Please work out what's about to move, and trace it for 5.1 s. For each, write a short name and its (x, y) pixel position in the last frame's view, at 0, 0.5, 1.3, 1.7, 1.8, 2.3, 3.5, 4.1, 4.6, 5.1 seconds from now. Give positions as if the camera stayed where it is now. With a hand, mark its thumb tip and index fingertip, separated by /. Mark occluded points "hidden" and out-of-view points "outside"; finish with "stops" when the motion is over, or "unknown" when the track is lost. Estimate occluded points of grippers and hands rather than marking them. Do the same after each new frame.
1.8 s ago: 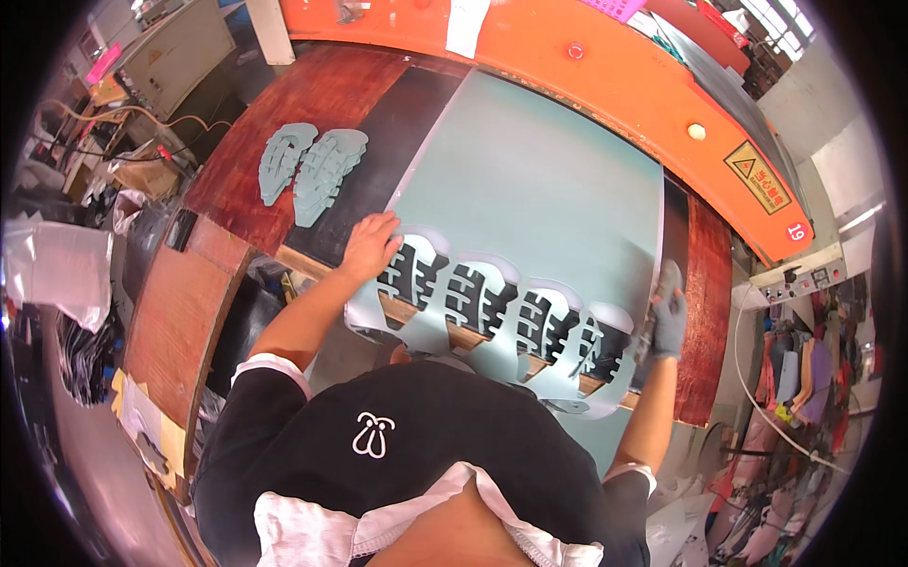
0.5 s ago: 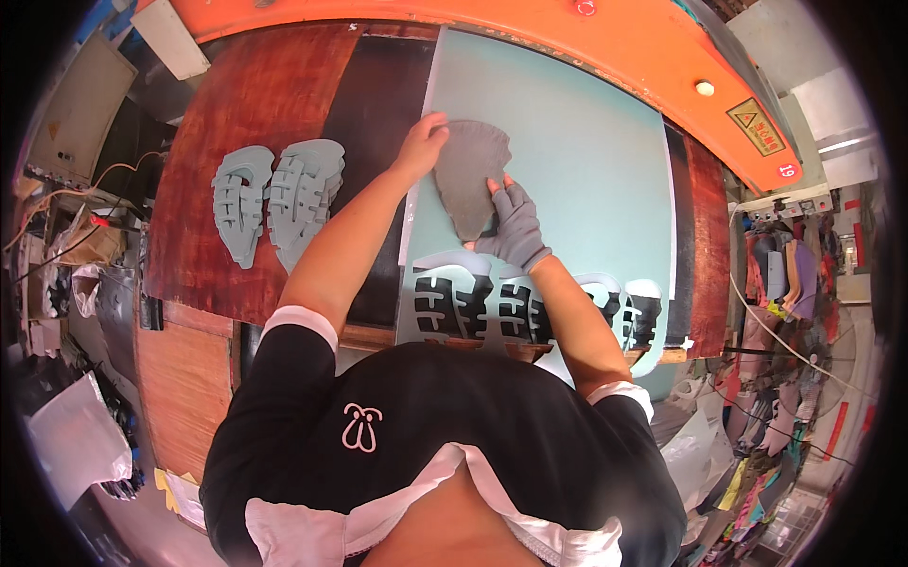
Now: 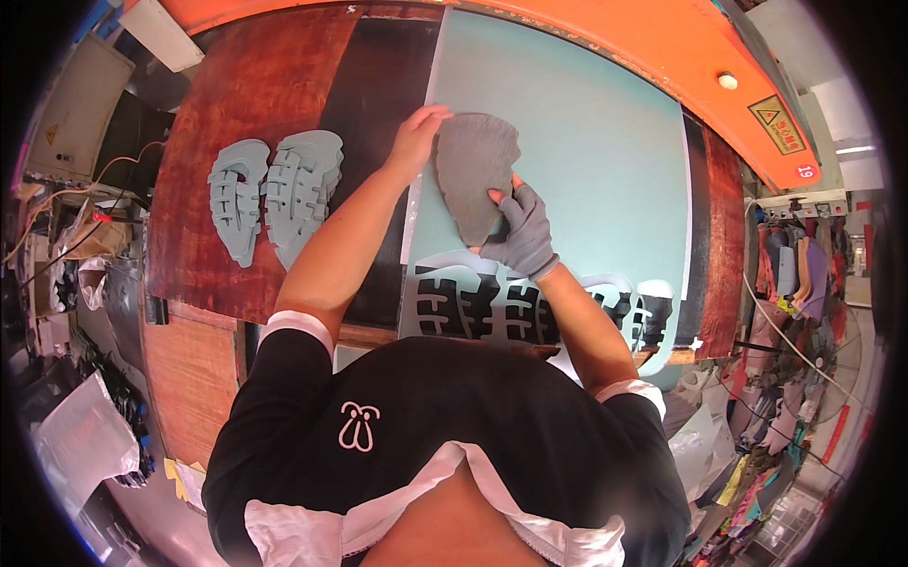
grey-brown metal cutting die: (475, 170) (465, 179) (465, 179) (465, 179) (465, 179) (465, 179) (465, 179) (447, 334) (510, 360) (506, 376)
red wooden sliding table with black cutting mat: (461, 191) (461, 191) (507, 195) (494, 203) (499, 236) (499, 238) (435, 453) stops
teal sheet with cut-outs: (556, 191) (556, 191) (540, 229) (533, 260) (536, 282) (537, 294) (474, 525) stops
left hand: (440, 116)/(449, 111) (410, 181)/(400, 157) (372, 265)/(360, 279) (358, 248)/(351, 262) (357, 250)/(350, 264) (364, 247)/(352, 256) (394, 445)/(388, 444) (406, 416)/(403, 406) stops
right hand: (478, 245)/(495, 194) (561, 265)/(587, 235) (626, 284)/(638, 278) (692, 267)/(687, 254) (676, 272)/(675, 265) (663, 259)/(660, 262) (547, 392)/(571, 376) (424, 408)/(448, 373) (478, 409)/(509, 382) (471, 412)/(503, 385)

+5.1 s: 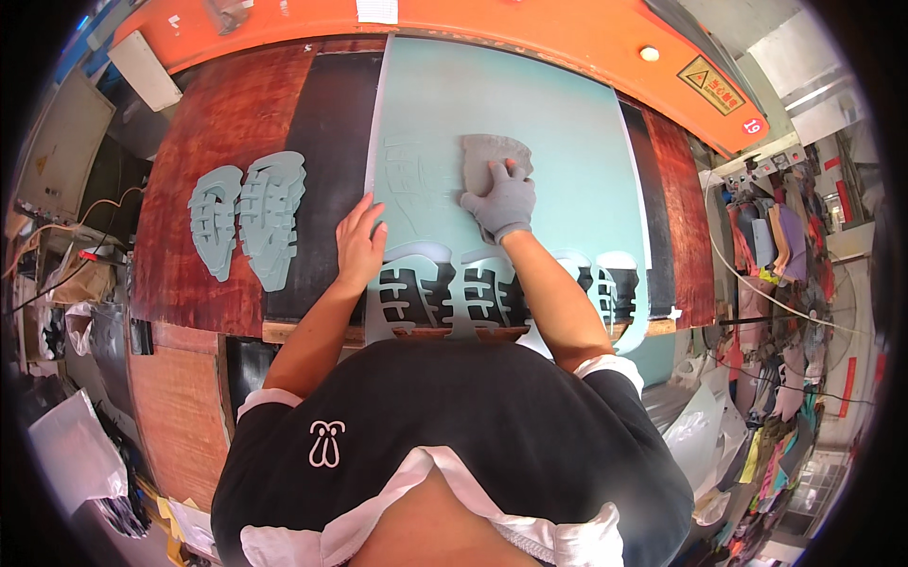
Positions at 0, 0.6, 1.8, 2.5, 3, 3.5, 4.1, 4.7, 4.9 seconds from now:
grey-brown metal cutting die: (495, 179) (495, 173) (471, 169) (471, 169) (471, 169) (471, 169) (471, 169) (500, 332) (543, 337)
red wooden sliding table with black cutting mat: (430, 191) (430, 191) (475, 225) (484, 267) (480, 255) (456, 326) (455, 408) stops
teal sheet with cut-outs: (504, 196) (504, 196) (524, 266) (518, 315) (515, 299) (506, 361) (506, 434) stops
left hand: (382, 227)/(381, 208) (382, 226)/(381, 205) (343, 291)/(332, 307) (325, 285)/(318, 300) (340, 284)/(328, 300) (364, 416)/(359, 429) (388, 486)/(378, 487) (446, 455)/(441, 441) (445, 456)/(442, 443)
right hand: (463, 199)/(494, 167) (465, 195)/(495, 163) (611, 289)/(621, 283) (638, 267)/(637, 268) (631, 264)/(629, 268) (641, 356)/(635, 357) (536, 422)/(558, 396) (495, 438)/(516, 391) (523, 421)/(554, 386)

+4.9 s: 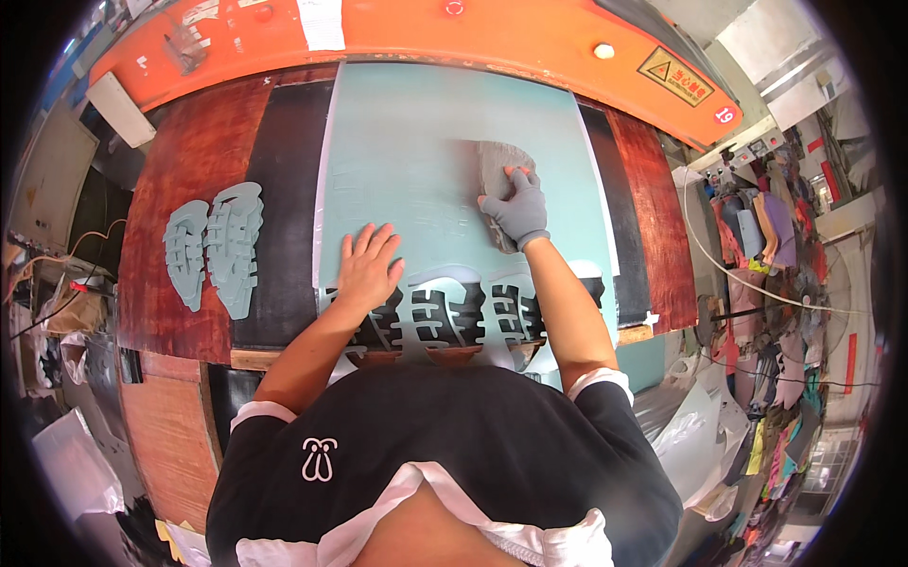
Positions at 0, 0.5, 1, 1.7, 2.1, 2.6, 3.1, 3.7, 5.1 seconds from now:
grey-brown metal cutting die: (505, 190) (507, 202) (505, 201) (489, 201) (489, 201) (489, 201) (489, 201) (489, 201) (544, 365)
red wooden sliding table with black cutting mat: (411, 215) (411, 215) (411, 215) (435, 225) (435, 239) (447, 280) (473, 272) (456, 323) (441, 389)
teal sheet with cut-outs: (463, 215) (463, 215) (463, 215) (465, 229) (466, 252) (455, 304) (465, 308) (463, 327) (453, 358)
left hand: (398, 263)/(396, 239) (396, 264)/(393, 240) (395, 265)/(393, 238) (314, 334)/(307, 343) (307, 323)/(301, 339) (296, 330)/(291, 341) (283, 316)/(277, 331) (312, 416)/(308, 428) (474, 489)/(474, 475)
right hand: (482, 202)/(508, 170) (485, 217)/(510, 183) (484, 216)/(509, 184) (597, 318)/(613, 311) (595, 296)/(607, 290) (644, 276)/(637, 271) (601, 281)/(598, 284) (624, 352)/(620, 355) (554, 435)/(567, 386)

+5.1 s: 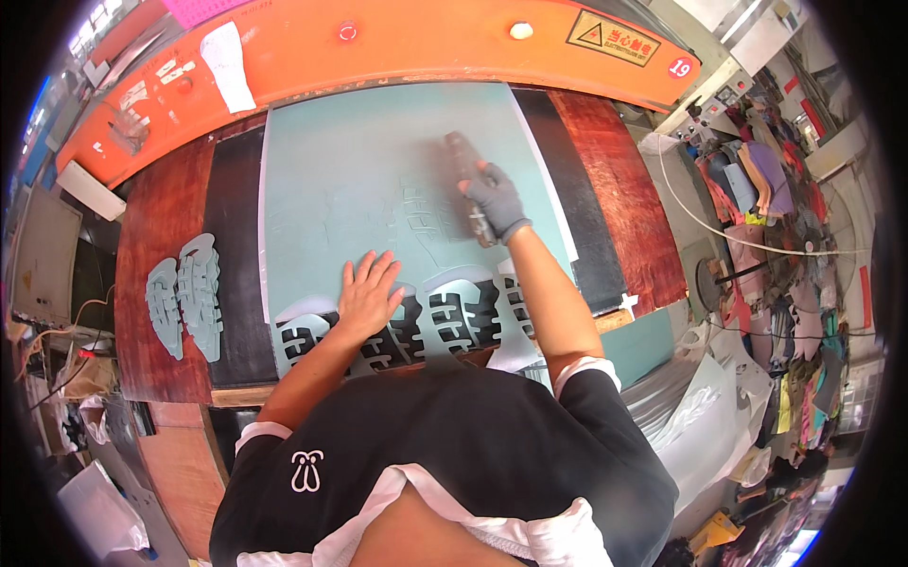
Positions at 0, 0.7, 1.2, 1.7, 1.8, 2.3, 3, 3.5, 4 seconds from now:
grey-brown metal cutting die: (470, 186) (499, 189) (494, 178) (487, 162) (487, 162) (487, 162) hidden hidden hidden
red wooden sliding table with black cutting mat: (383, 234) (383, 234) (383, 234) (383, 234) (383, 234) (386, 220) (388, 229) (392, 261) (372, 221)
teal sheet with cut-outs: (411, 230) (411, 230) (411, 230) (411, 230) (411, 230) (401, 216) (385, 256) (384, 286) (365, 245)
right hand: (459, 192)/(475, 167) (478, 208)/(501, 174) (477, 204)/(497, 169) (538, 192)/(559, 179) (568, 218)/(584, 211) (584, 275)/(585, 276) (567, 211)/(562, 209) (544, 238)/(546, 241) (537, 233)/(538, 236)

